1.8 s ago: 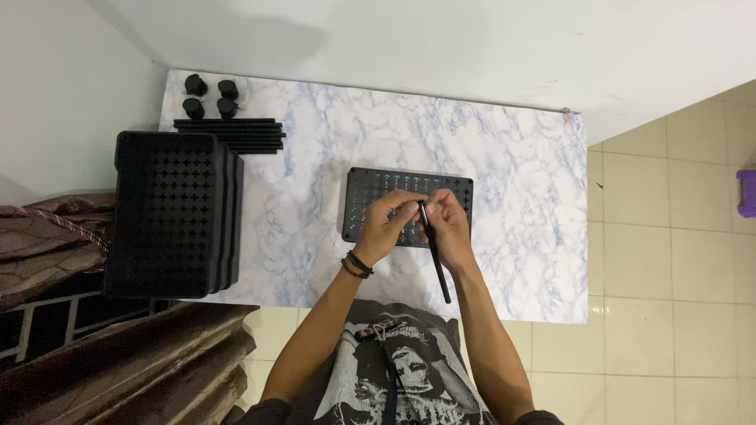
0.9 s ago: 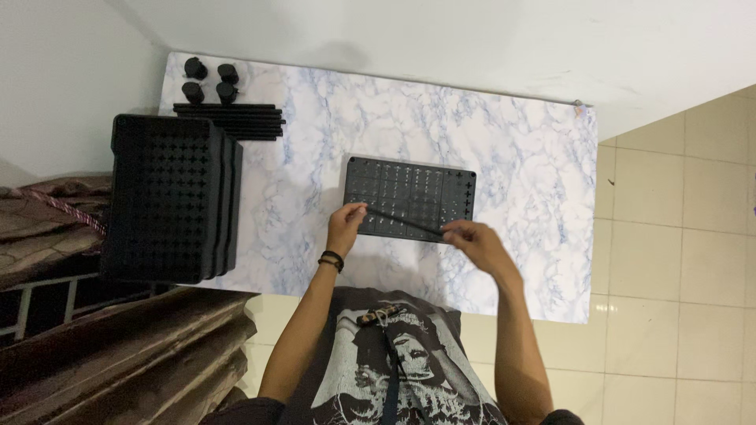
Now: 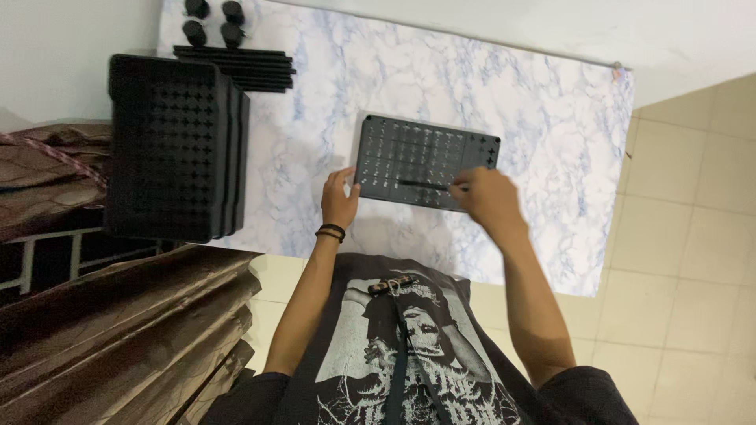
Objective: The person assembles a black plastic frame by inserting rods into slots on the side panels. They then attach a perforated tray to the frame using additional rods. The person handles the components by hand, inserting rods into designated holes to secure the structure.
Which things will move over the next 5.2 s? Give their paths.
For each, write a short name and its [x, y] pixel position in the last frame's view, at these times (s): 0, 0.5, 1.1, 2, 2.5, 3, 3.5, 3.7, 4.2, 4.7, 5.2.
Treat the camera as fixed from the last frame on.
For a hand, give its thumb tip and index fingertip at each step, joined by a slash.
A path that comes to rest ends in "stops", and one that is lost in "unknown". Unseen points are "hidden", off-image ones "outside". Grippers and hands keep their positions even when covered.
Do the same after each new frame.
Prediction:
black rod: [433, 187] [514, 215] [513, 211] [510, 209] [508, 210] [508, 215] [504, 212] [506, 211] [502, 209] [503, 208] [513, 203]
left hand: [357, 188]/[354, 171] [440, 208]/[447, 171] [442, 208]/[447, 172] [443, 209]/[447, 173] [444, 208]/[447, 173] [444, 209]/[447, 173] [444, 208]/[447, 171] stops
right hand: [452, 189]/[456, 185] [531, 220]/[531, 219] [524, 212]/[524, 214] [517, 210]/[521, 214] [521, 216]/[523, 219] [519, 221]/[522, 224] [515, 214]/[515, 217] [517, 211]/[519, 213] [512, 206]/[512, 208] [505, 202]/[515, 207] [529, 195]/[518, 205]

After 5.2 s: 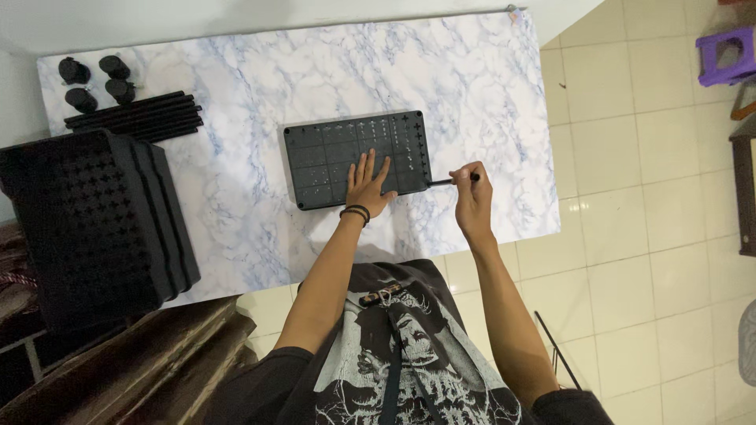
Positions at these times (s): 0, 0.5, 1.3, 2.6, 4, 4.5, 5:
right hand: [465, 169]/[459, 181] [452, 165]/[474, 185] [457, 150]/[453, 182] [444, 170]/[468, 180] [439, 157]/[457, 159] [446, 166]/[467, 176] [454, 146]/[449, 168]

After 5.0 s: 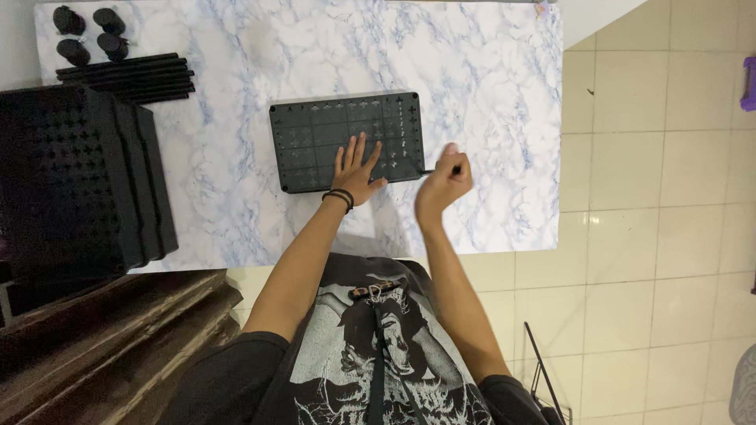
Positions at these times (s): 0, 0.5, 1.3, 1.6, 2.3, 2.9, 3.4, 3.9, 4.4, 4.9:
black perforated tray: [347, 142] [347, 140] [342, 134] [336, 133] [335, 133] [331, 130] [356, 132] stops
black rod: [442, 171] [441, 168] [433, 162] [424, 162] [424, 157] [443, 163] stops
left hand: [386, 181]/[379, 142] [385, 181]/[378, 141] [381, 175]/[374, 134] [377, 172]/[368, 131] [376, 172]/[368, 132] [375, 169]/[366, 128] [300, 162]/[287, 140] [244, 155]/[238, 144] [246, 166]/[242, 156] [247, 165]/[246, 157]
right hand: [449, 144]/[441, 167] [440, 158]/[449, 169] [424, 161]/[454, 165] [399, 169]/[426, 152] [420, 166]/[449, 155] [440, 158]/[475, 128] [333, 166]/[340, 149] [229, 125]/[223, 104] [217, 97]/[209, 80] [211, 93]/[210, 83]

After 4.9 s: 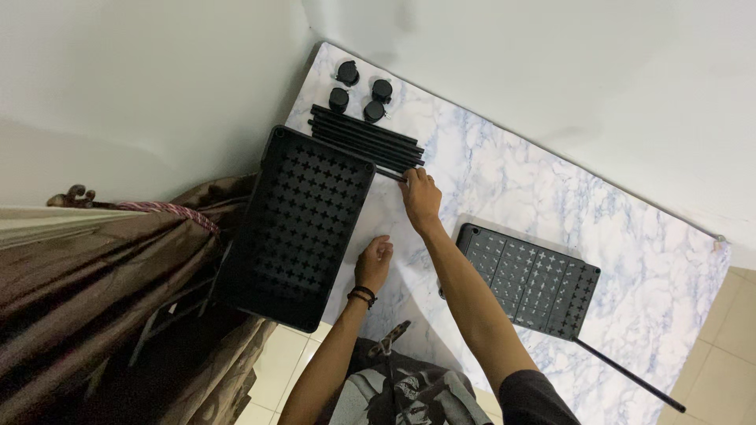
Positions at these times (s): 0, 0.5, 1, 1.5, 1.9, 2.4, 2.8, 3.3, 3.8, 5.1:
black perforated tray: [521, 281] [521, 281] [521, 281] [521, 281] [521, 281] [521, 281] [514, 293] [513, 291] [512, 287] [513, 299]
black rod: [364, 164] [395, 184] [483, 235] [541, 341] [536, 365] [523, 392] [498, 378] [483, 366] [481, 364] [476, 352]
left hand: [390, 248]/[388, 238] [394, 254]/[392, 248] [389, 254]/[387, 247] [462, 304]/[468, 294] [464, 327]/[463, 318] [431, 307]/[429, 285] [431, 311]/[436, 285] [431, 312]/[439, 287] [432, 309]/[435, 288] [433, 305]/[444, 283]
right hand: [401, 184]/[406, 177] [433, 201]/[436, 197] [510, 222]/[508, 219] [571, 316]/[572, 315] [571, 341]/[552, 329] [539, 327]/[522, 340] [505, 325]/[500, 341] [468, 319]/[481, 334] [453, 319]/[454, 333] [474, 305]/[463, 325]

